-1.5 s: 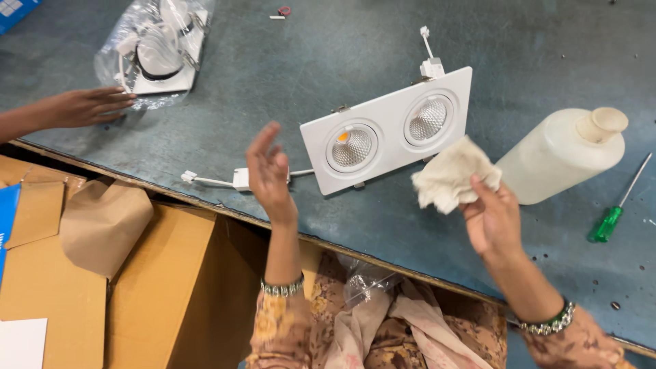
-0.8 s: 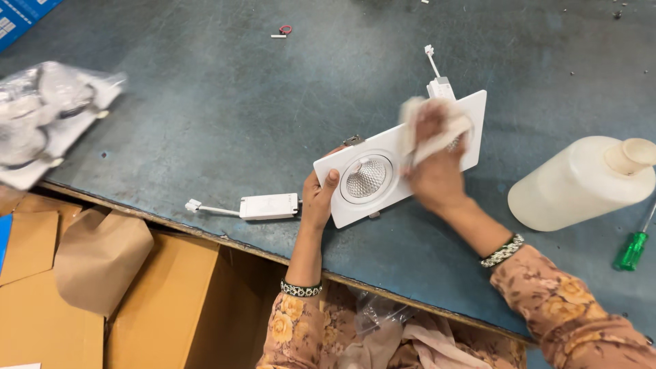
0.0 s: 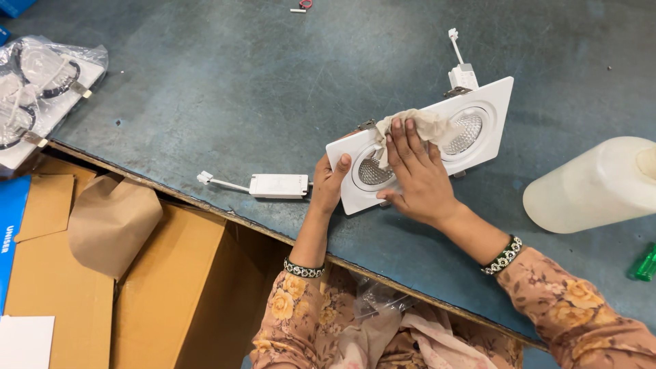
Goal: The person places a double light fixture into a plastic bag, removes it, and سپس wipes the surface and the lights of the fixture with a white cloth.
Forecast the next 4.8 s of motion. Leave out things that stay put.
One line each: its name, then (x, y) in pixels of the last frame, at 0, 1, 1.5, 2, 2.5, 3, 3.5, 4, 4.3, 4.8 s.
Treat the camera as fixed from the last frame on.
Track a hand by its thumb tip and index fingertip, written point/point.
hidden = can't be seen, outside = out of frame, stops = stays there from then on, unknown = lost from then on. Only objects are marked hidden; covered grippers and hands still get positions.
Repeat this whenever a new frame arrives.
white wiping cloth: (412, 131) (392, 168) (368, 143) (366, 187) (438, 172) (464, 102) (454, 91) (409, 129) (405, 140) (450, 90)
left hand: (347, 156)/(355, 138) (322, 150)/(359, 135) (316, 149)/(357, 132) (314, 150)/(360, 134) (339, 151)/(358, 135) (340, 150)/(358, 135) (348, 152)/(360, 133) stops
right hand: (376, 188)/(390, 134) (345, 226)/(350, 161) (351, 199)/(355, 145) (356, 228)/(341, 184) (432, 190)/(415, 172) (481, 111)/(473, 103) (464, 109)/(458, 98) (437, 133)/(426, 126) (430, 140)/(422, 132) (456, 114)/(447, 106)

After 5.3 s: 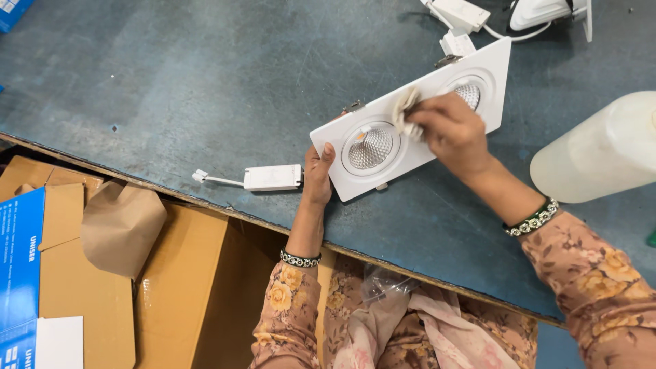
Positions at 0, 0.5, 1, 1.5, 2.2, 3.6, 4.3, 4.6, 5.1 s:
white wiping cloth: (407, 112) (417, 165) (361, 131) (363, 135) (389, 136) (397, 174) (326, 187) (386, 191) (448, 76)
left hand: (329, 146)/(344, 124) (328, 145)/(343, 123) (315, 150)/(346, 121) (311, 150)/(344, 120) (307, 146)/(343, 120) (308, 144)/(345, 120) (285, 149)/(331, 115) (338, 149)/(343, 121) (338, 147)/(345, 120)
right hand: (424, 119)/(412, 115) (435, 171)/(417, 163) (383, 124)/(366, 120) (384, 152)/(362, 133) (419, 130)/(395, 129) (404, 179)/(402, 174) (346, 193)/(324, 187) (412, 189)/(395, 188) (472, 92)/(448, 78)

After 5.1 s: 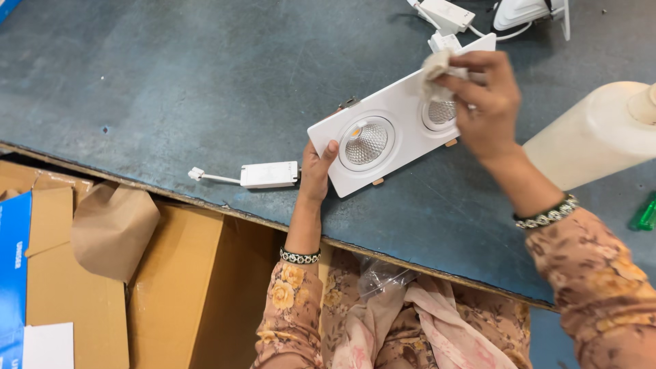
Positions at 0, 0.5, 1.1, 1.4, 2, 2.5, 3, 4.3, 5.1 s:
white wiping cloth: (439, 74) (413, 96) (403, 113) (387, 126) (440, 104) (421, 99) (481, 82) (400, 148) (463, 50)
right hand: (462, 89)/(440, 75) (432, 102)/(423, 96) (422, 107)/(422, 107) (410, 134)/(401, 129) (474, 116)/(456, 99) (434, 102)/(429, 99) (484, 103)/(483, 87) (419, 143)/(405, 139) (484, 62)/(476, 56)

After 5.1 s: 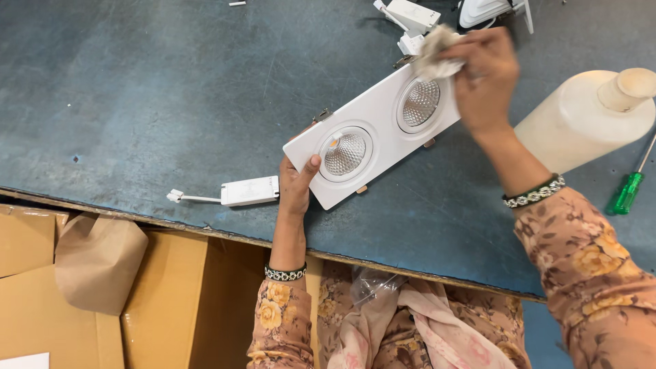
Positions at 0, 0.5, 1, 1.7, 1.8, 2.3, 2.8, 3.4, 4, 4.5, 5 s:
white wiping cloth: (436, 54) (423, 69) (420, 70) (441, 43) (444, 62) (426, 113) (455, 34) (450, 43) (455, 50) (452, 59) (458, 55)
left hand: (317, 159)/(315, 133) (319, 161)/(316, 134) (319, 165)/(313, 134) (321, 164)/(313, 134) (320, 165)/(312, 136) (316, 168)/(310, 144) (317, 165)/(312, 144) (320, 162)/(312, 134) (312, 161)/(311, 144) (311, 163)/(310, 144) (313, 162)/(315, 147)
right hand: (457, 65)/(448, 60) (440, 71)/(430, 64) (433, 77)/(423, 63) (442, 66)/(437, 48) (445, 87)/(439, 64) (423, 143)/(425, 120) (456, 60)/(454, 38) (443, 52)/(439, 44) (443, 63)/(443, 51) (446, 70)/(446, 53) (454, 63)/(451, 57)

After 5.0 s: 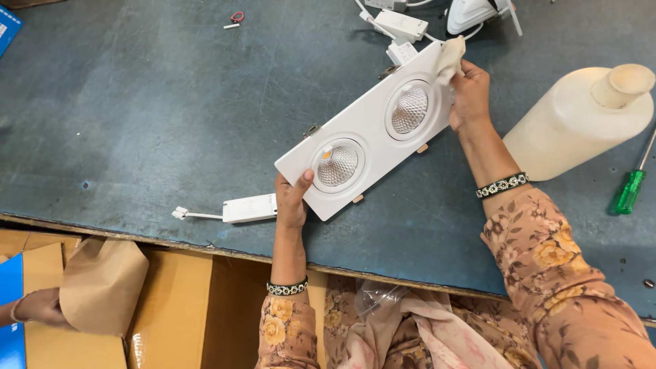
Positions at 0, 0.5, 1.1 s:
white wiping cloth: (449, 59) (411, 63) (393, 206)
right hand: (446, 67)/(443, 62) (425, 64)/(434, 57) (407, 202)/(404, 192)

